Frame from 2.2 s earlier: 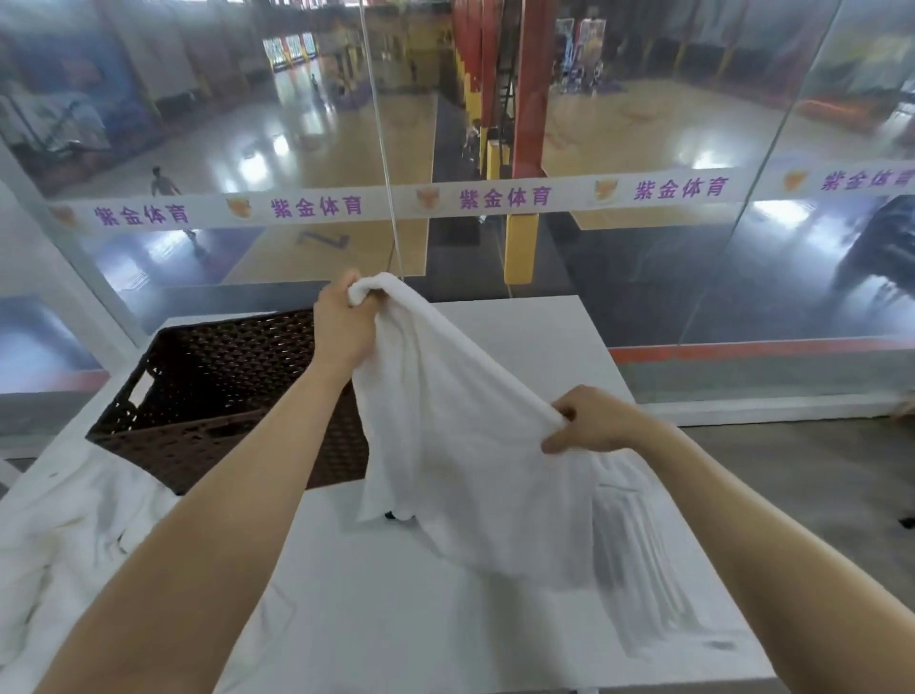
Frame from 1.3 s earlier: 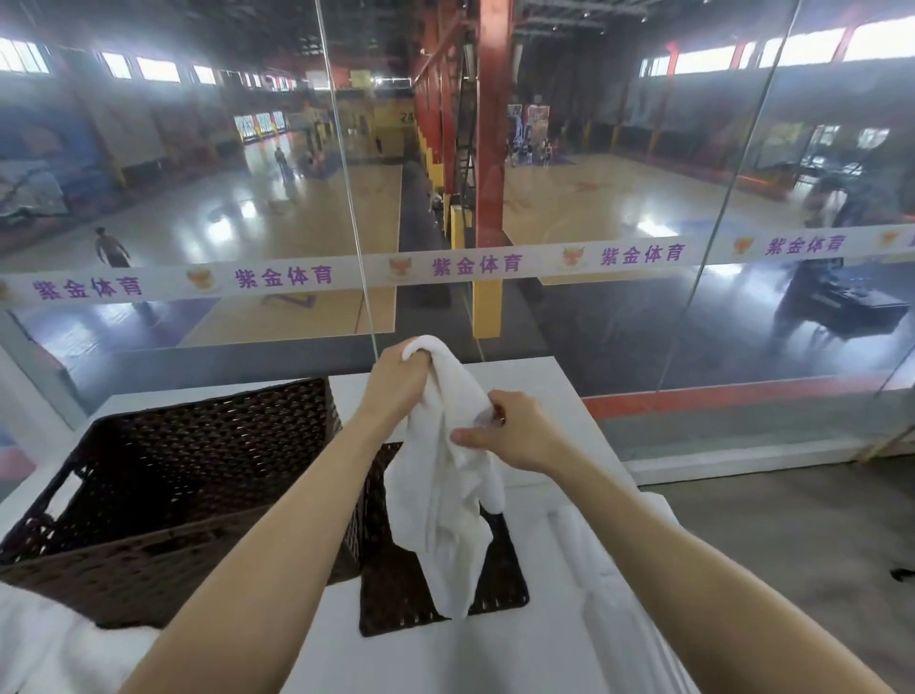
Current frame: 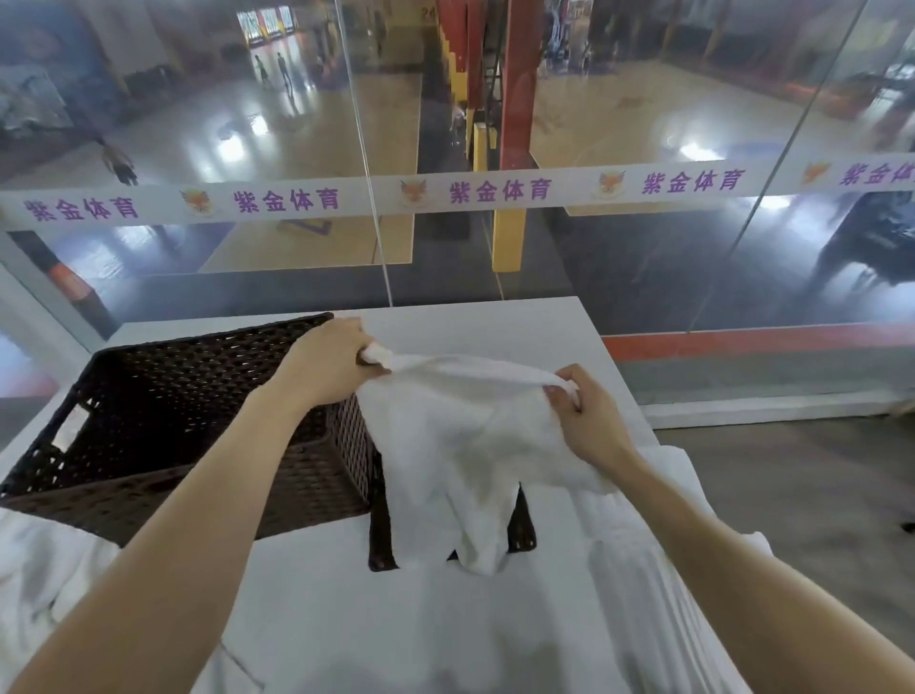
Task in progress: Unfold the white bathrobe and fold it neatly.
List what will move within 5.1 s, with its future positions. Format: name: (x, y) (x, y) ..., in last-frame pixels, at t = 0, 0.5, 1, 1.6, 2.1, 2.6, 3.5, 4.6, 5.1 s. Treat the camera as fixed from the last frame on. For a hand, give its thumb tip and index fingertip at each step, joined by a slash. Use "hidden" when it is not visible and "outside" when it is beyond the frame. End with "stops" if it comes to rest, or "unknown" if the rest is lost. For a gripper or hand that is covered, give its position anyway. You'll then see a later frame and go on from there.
white towel with label: (465, 436) (484, 311) (487, 223) (484, 583) (497, 648) (478, 534) (474, 583) (456, 667) (453, 660)
left hand: (394, 365)/(371, 372) (394, 182)/(399, 176) (352, 243)/(339, 216) outside outside (394, 478)/(393, 468) outside outside (308, 641)/(288, 649)
right hand: (548, 385)/(553, 391) (614, 189)/(612, 199) (660, 252)/(651, 212) outside outside (589, 524)/(587, 506) outside/(580, 677) outside (604, 643)/(604, 642)

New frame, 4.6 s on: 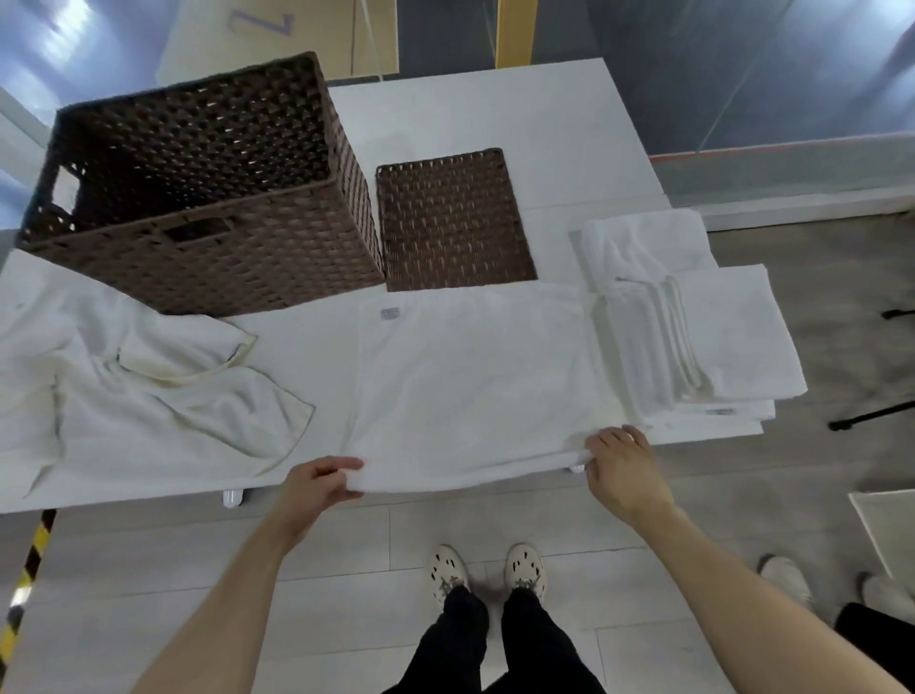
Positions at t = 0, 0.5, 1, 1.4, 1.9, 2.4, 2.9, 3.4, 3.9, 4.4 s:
white towel with label: (472, 386) (475, 379) (468, 408) (458, 414) (479, 420) (451, 422) (476, 396) (489, 408) (516, 403) (513, 404)
left hand: (345, 489)/(359, 476) (344, 365)/(328, 373) (367, 334)/(357, 335) (357, 346)/(344, 345) (377, 399)/(349, 421) (356, 436)/(335, 431) (484, 401)/(483, 394) (447, 381)/(423, 399) (502, 377)/(484, 391) (515, 394)/(499, 401)
right hand: (598, 463)/(595, 463) (600, 357)/(600, 358) (578, 340)/(582, 325) (559, 338)/(563, 328) (482, 391)/(483, 350) (460, 428)/(458, 389) (510, 354)/(508, 393) (558, 396)/(572, 398) (586, 386)/(589, 387) (555, 430)/(565, 391)

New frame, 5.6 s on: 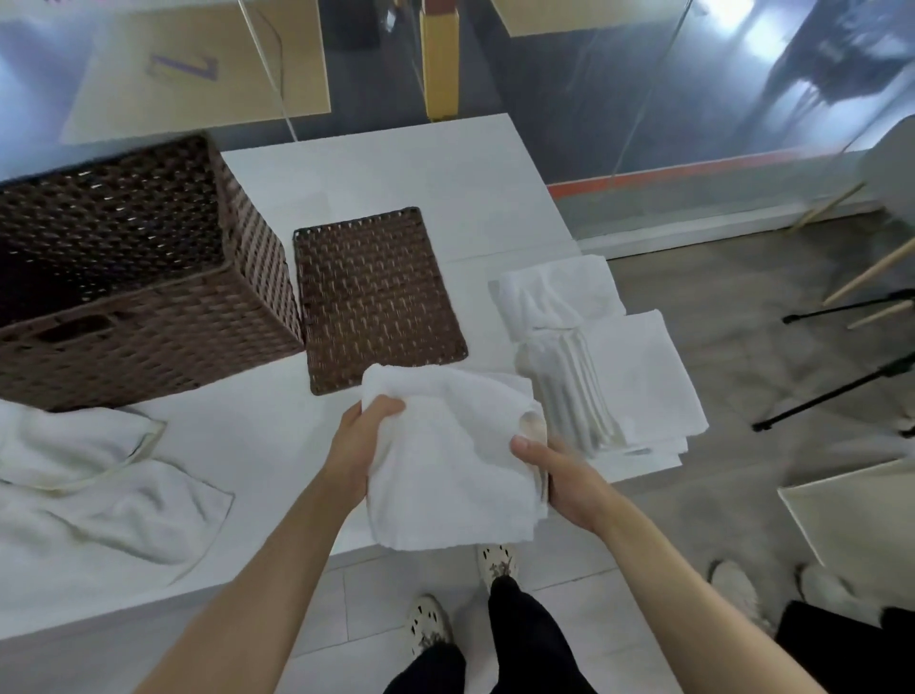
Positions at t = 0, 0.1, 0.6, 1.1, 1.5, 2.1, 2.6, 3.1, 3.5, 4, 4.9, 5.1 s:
white towel with label: (452, 455) (454, 441) (477, 438) (478, 435) (489, 434) (482, 415) stops
white towel with cream hem: outside outside outside outside outside outside outside outside outside outside outside (66, 480)
crumpled white cloth: (93, 486) (93, 486) (93, 486) (93, 486) (93, 486) (93, 486) (63, 484) (8, 468) outside outside stops
left hand: (403, 401)/(401, 399) (408, 391)/(410, 391) (463, 440)/(419, 401) (466, 442)/(448, 381) (369, 458)/(359, 429) (73, 615)/(102, 553) (33, 593)/(21, 592) outside outside outside outside outside
right hand: (499, 442)/(490, 428) (499, 428)/(501, 407) (499, 465)/(497, 425) (501, 471)/(498, 414) (457, 423)/(461, 411) (188, 512)/(187, 473) (134, 479)/(139, 477) (92, 478)/(109, 463) (17, 444)/outside (94, 522)/(71, 490) outside outside/(22, 403)

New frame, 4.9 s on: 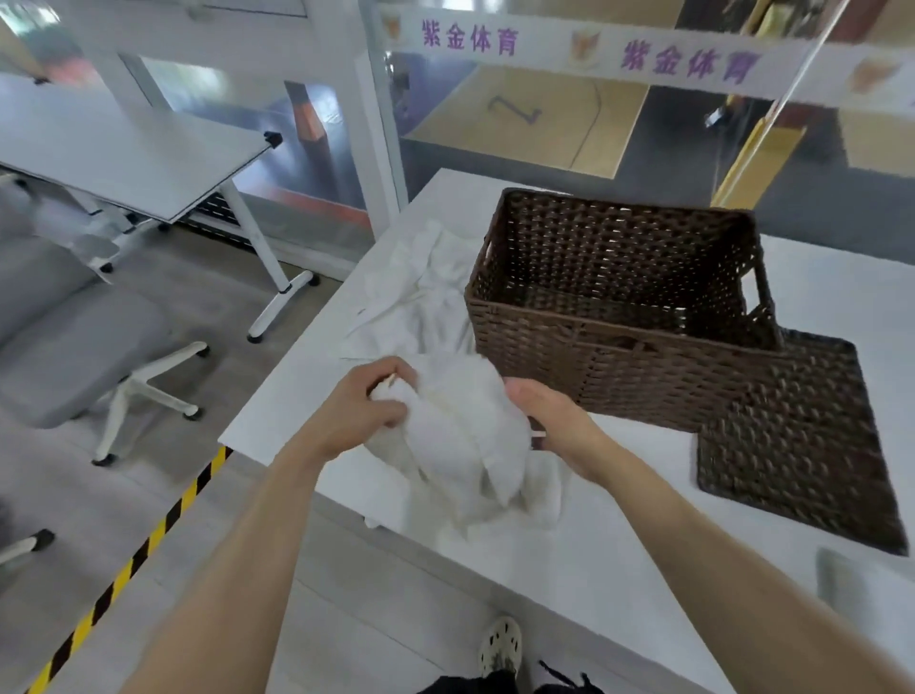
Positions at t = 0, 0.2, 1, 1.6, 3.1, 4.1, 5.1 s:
white towel with cream hem: (455, 429) (557, 459) outside outside outside outside (908, 370)
brown woven basket: (622, 308) (622, 308) (555, 291) (538, 299) stops
left hand: (394, 419)/(409, 397) (534, 408)/(562, 388) (718, 339)/(695, 363) outside outside (806, 359)/(810, 372) (814, 280)/(804, 261)
right hand: (496, 394)/(495, 390) (578, 439)/(591, 391) outside outside outside outside outside

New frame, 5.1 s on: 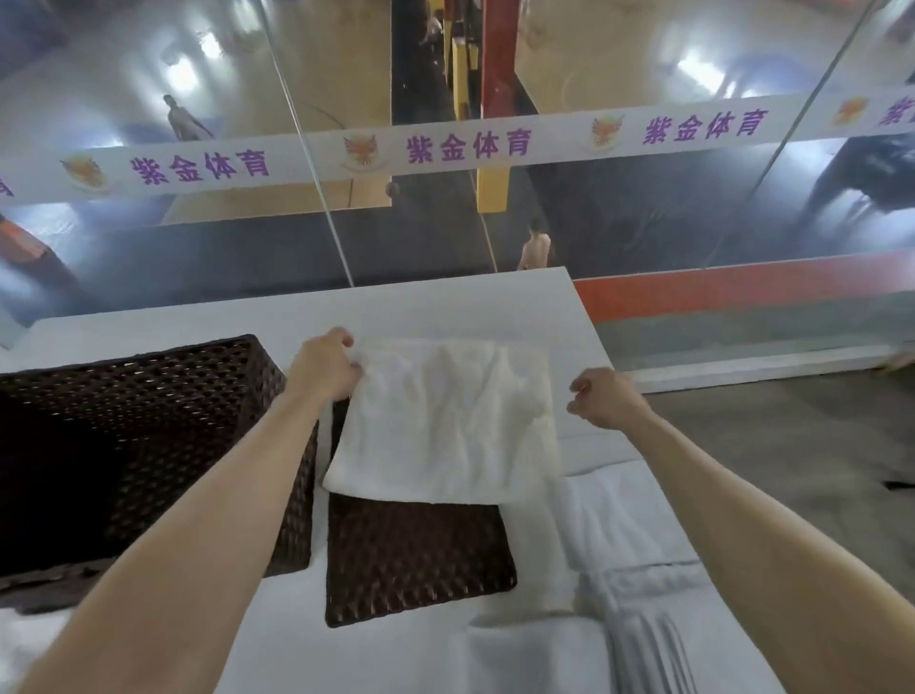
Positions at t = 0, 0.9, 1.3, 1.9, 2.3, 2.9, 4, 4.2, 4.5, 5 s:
white towel with cream hem: (446, 422) (450, 392) (458, 343) (451, 339) (454, 280) (458, 432) (453, 441) stops
left hand: (353, 365)/(346, 346) (337, 404)/(326, 399) (338, 335)/(334, 320) (306, 234)/(306, 237) (300, 274)/(302, 269) (337, 465)/(326, 473) (375, 423)/(377, 397) (379, 429)/(376, 411) (375, 427)/(385, 398) (383, 428)/(395, 399)
right hand: (571, 409)/(575, 397) (557, 407)/(566, 403) (587, 343)/(578, 327) (611, 243)/(604, 254) (614, 273)/(605, 269) (595, 445)/(589, 451) (517, 413)/(501, 368) (513, 416)/(509, 394) (514, 412)/(503, 386) (510, 416)/(503, 398)

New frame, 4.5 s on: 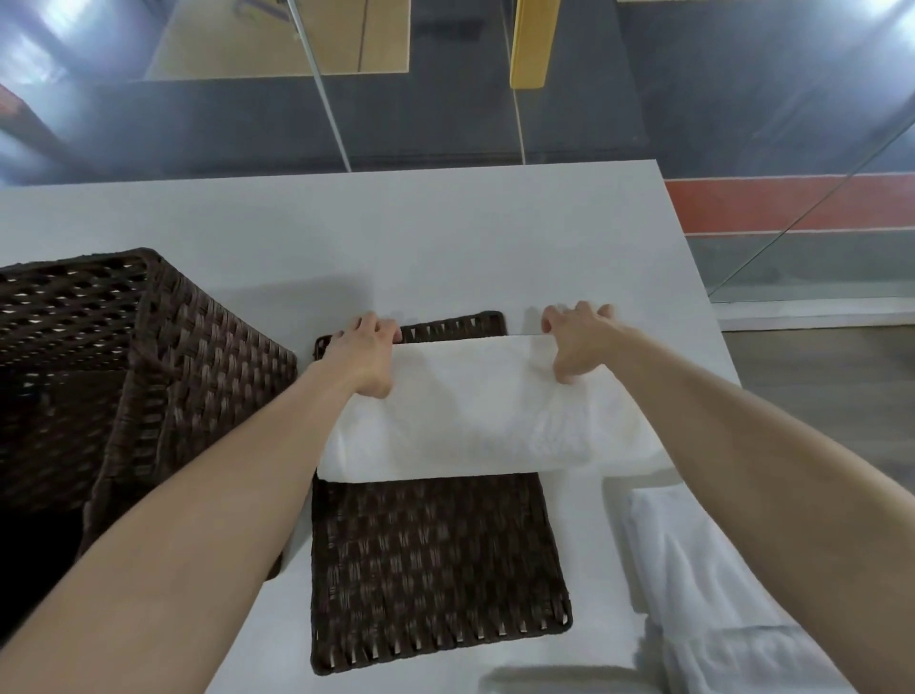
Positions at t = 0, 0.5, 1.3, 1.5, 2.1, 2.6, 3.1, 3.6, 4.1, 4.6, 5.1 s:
white towel with cream hem: (483, 408) (490, 407) (501, 292) (503, 374) (497, 378) (500, 379) (505, 373) (571, 364) (565, 361) (572, 365) (560, 364)
left hand: (375, 380)/(391, 340) (386, 383)/(404, 342) (299, 295)/(335, 277) (347, 435)/(380, 413) (420, 375)/(382, 321) (389, 342)/(374, 354) (399, 358)/(386, 353) (646, 317)/(621, 322) (518, 303)/(501, 295) (548, 308)/(486, 298) (516, 327)/(488, 317)
right hand: (571, 378)/(556, 336) (565, 383)/(555, 354) (690, 305)/(665, 287) (652, 440)/(615, 414) (540, 351)/(559, 307) (541, 352)/(559, 306) (553, 350)/(563, 316) (664, 359)/(645, 375) (612, 368)/(652, 388) (639, 374)/(670, 390) (631, 351)/(653, 360)

